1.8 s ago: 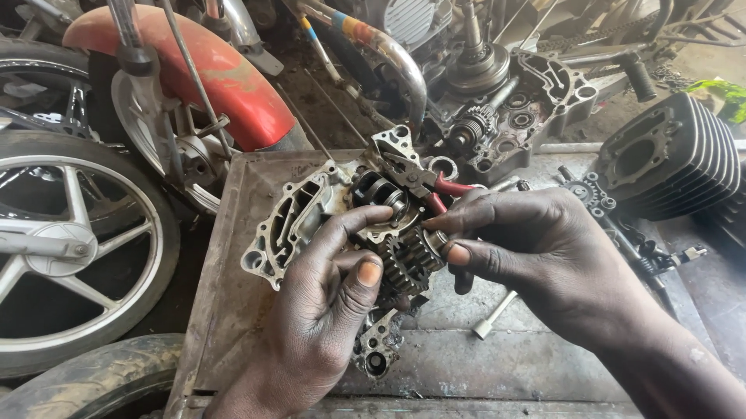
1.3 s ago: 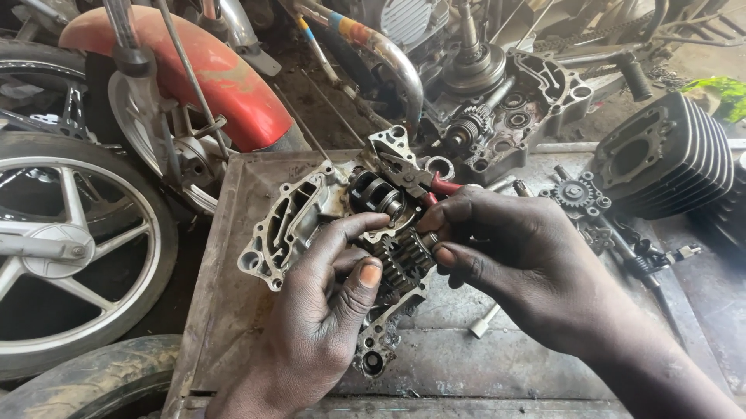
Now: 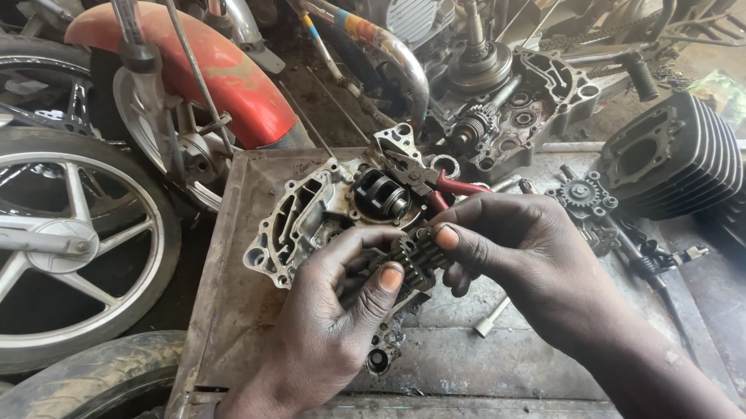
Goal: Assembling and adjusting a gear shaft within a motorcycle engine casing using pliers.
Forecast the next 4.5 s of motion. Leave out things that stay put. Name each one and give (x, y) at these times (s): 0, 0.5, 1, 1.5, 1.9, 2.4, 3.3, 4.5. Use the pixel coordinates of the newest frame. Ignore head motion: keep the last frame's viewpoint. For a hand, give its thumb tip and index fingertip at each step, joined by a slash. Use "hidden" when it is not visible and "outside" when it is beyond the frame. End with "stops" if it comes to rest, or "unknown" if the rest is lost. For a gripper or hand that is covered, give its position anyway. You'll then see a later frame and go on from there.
slim splined shaft with small gears: (399, 265) (393, 273) (391, 276) (389, 278) (403, 274) (355, 256) (412, 260) (385, 265)
gear shaft with large gears: (597, 237) (597, 237) (597, 237) (597, 237) (597, 237) (597, 237) (560, 217) (445, 221)
left hand: (403, 273)/(411, 238) (420, 289)/(414, 255) (425, 294)/(421, 252) (420, 288)/(419, 252) (414, 281)/(436, 241) (335, 211)/(368, 208) (383, 197)/(436, 213) (369, 204)/(396, 199)
right hand: (438, 234)/(433, 257) (431, 239)/(432, 262) (428, 249)/(429, 266) (427, 241)/(442, 275) (423, 247)/(415, 263) (566, 182)/(545, 162) (535, 270)/(537, 220) (431, 288)/(447, 198)

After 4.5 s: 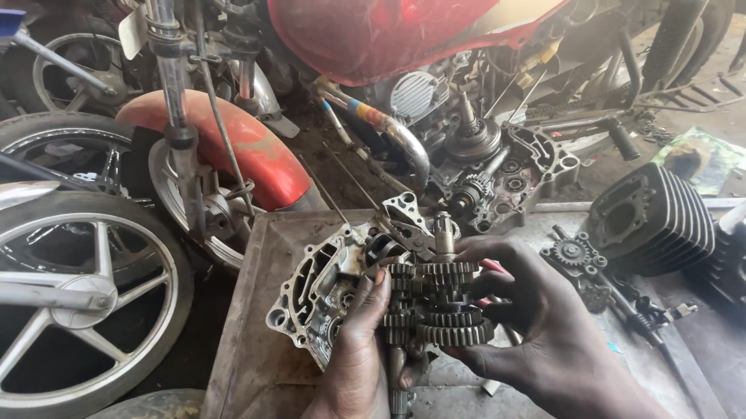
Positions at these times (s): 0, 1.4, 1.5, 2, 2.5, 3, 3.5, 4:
slim splined shaft with small gears: (400, 324) (395, 334) (396, 334) (387, 335) (388, 336) (388, 337) (388, 338) (384, 342)
gear shaft with large gears: (450, 300) (443, 313) (443, 314) (428, 316) (425, 322) (425, 325) (422, 330) (419, 335)
single steel spur gear: (449, 274) (439, 285) (439, 284) (431, 285) (426, 292) (430, 295) (432, 299) (434, 304)
left hand: (384, 269)/(407, 262) (375, 273)/(411, 263) (373, 272)/(411, 265) (362, 267)/(396, 245) (357, 270)/(398, 262) (364, 277)/(397, 264) (363, 281)/(392, 275) (371, 284)/(389, 275)
right hand: (441, 347)/(452, 266) (446, 355)/(429, 274) (449, 356)/(429, 272) (445, 358)/(422, 274) (425, 360)/(417, 284) (428, 362)/(419, 281) (434, 366)/(419, 285) (427, 368)/(422, 288)

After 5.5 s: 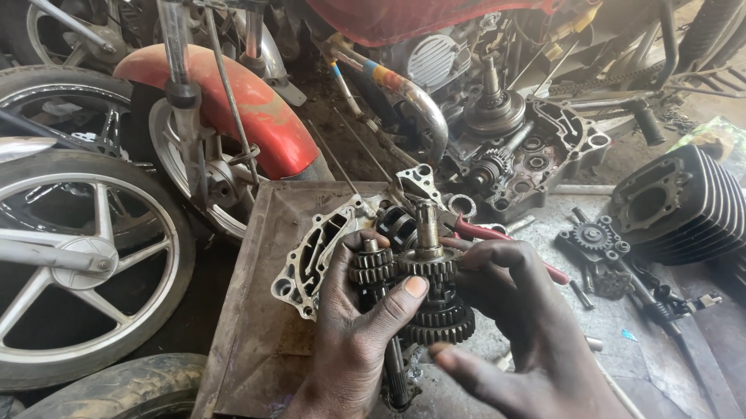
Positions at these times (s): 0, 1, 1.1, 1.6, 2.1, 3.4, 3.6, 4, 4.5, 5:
slim splined shaft with small gears: (379, 300) (391, 304) (393, 304) (391, 304) (393, 304) (389, 305) (388, 302) (391, 306) (388, 305) (406, 318)
gear shaft with large gears: (435, 296) (448, 310) (448, 311) (447, 323) (454, 331) (443, 330) (438, 329) (440, 331) (441, 329) (464, 348)
single steel spur gear: (430, 264) (450, 274) (451, 273) (454, 281) (459, 295) (449, 301) (446, 289) (447, 288) (445, 289) (475, 321)
left hand: (418, 285)/(389, 252) (433, 290)/(408, 258) (434, 290)/(413, 259) (438, 298)/(425, 261) (442, 320)/(435, 267) (428, 319)/(430, 277) (425, 304)/(434, 265) (429, 303)/(417, 276) (433, 296)/(447, 267) (451, 336)/(446, 323)
right hand: (444, 352)/(461, 273) (475, 296)/(470, 269) (473, 294)/(460, 254) (469, 310)/(464, 271) (474, 330)/(477, 296) (455, 331)/(464, 297) (462, 319)/(459, 280) (461, 311)/(465, 285) (469, 273)/(473, 281) (490, 317)/(468, 272)

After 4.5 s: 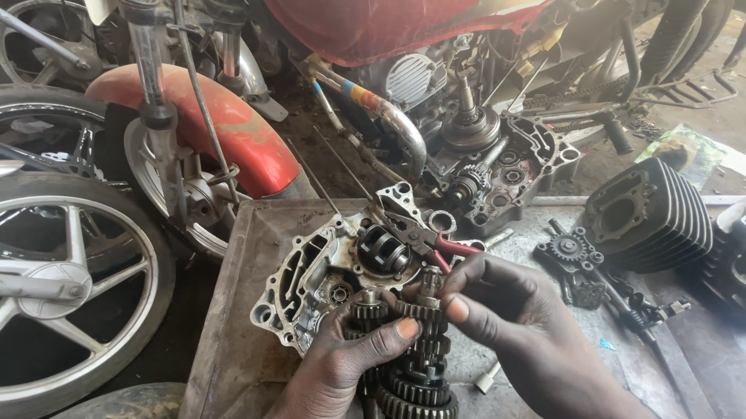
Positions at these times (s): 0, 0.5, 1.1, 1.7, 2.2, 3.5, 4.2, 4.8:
slim splined shaft with small gears: (368, 333) (386, 347) (379, 343) (372, 338) (359, 327) (368, 329) (391, 284) hidden
gear shaft with large gears: (422, 356) (444, 376) (432, 373) (425, 359) (399, 301) (415, 304) (467, 257) (447, 267)
single steel spur gear: (424, 314) (454, 348) (441, 336) (498, 263) (470, 318) (477, 331) (539, 289) (515, 311)
left hand: (412, 322)/(426, 290) (430, 364)/(426, 350) (419, 347)/(432, 334) (412, 320)/(430, 312) (384, 269)/(401, 262) (361, 258)/(395, 265) (439, 291)/(410, 252) (382, 275)/(417, 255)
right hand: (447, 298)/(451, 305) (468, 344)/(446, 297) (464, 323)/(434, 289) (529, 242)/(458, 246) (438, 312)/(424, 258) (429, 350)/(428, 282) (490, 303)/(486, 239) (453, 320)/(462, 250)

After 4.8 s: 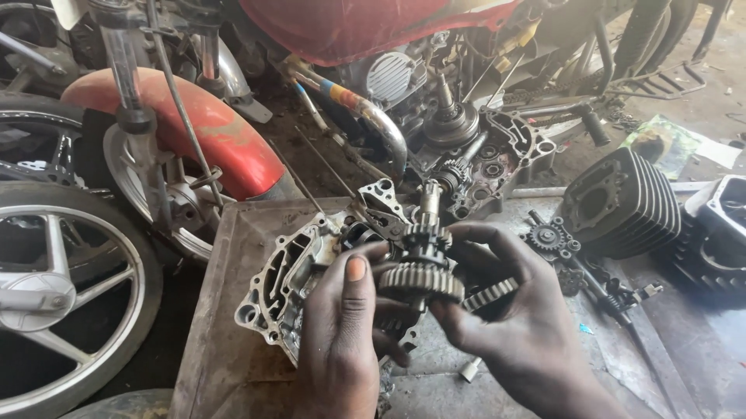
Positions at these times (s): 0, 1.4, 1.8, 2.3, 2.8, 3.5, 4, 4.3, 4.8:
gear shaft with large gears: (424, 256) (366, 314) (342, 316) (336, 307) (348, 311) (357, 316) (355, 319) (358, 318) (362, 319)
single steel spur gear: (490, 296) (420, 291) (390, 287) (381, 279) (392, 287) (405, 294) (406, 294) (406, 295) (410, 298)
left hand: (359, 266)/(396, 246) (405, 317)/(409, 280) (378, 295)/(386, 269) (371, 290)/(371, 273) (388, 298)/(384, 275) (404, 310)/(400, 283) (407, 312)/(411, 281) (407, 313)/(411, 283) (405, 310)/(403, 288)
right hand: (431, 307)/(439, 239) (467, 248)/(402, 275) (456, 333)/(423, 317) (421, 292)/(408, 261) (416, 296)/(401, 265) (416, 296)/(404, 286) (414, 294)/(419, 302) (415, 295)/(417, 302) (445, 275)/(443, 272)

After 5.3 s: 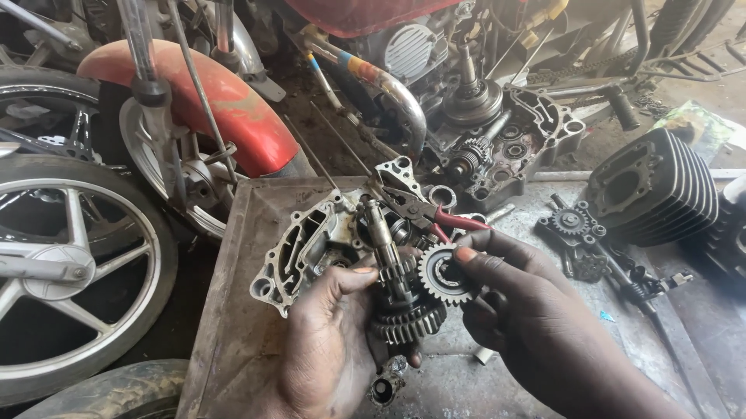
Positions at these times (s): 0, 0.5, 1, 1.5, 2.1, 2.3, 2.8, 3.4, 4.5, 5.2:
gear shaft with large gears: (397, 285) (399, 280) (389, 272) (406, 322) (413, 319) (413, 327) (412, 329) (406, 327) (402, 326) (403, 319)
single steel spur gear: (449, 274) (461, 262) (461, 260) (459, 228) (440, 235) (432, 254) (427, 285) (411, 304) (408, 302) (408, 288)
left hand: (367, 270)/(423, 253) (376, 258)/(423, 255) (359, 248)/(421, 255) (399, 278)/(449, 320) (385, 256)/(456, 308) (399, 269)/(455, 303) (378, 262)/(438, 248) (376, 260)/(448, 287) (382, 264)/(434, 259) (375, 254)/(439, 271)
right hand: (455, 256)/(438, 234) (471, 246)/(479, 249) (473, 244)/(480, 245) (476, 234)/(480, 230) (472, 236)/(475, 244) (457, 266)/(463, 264) (458, 275)/(453, 238) (437, 305)/(409, 236) (434, 315)/(408, 233) (479, 282)/(450, 250)

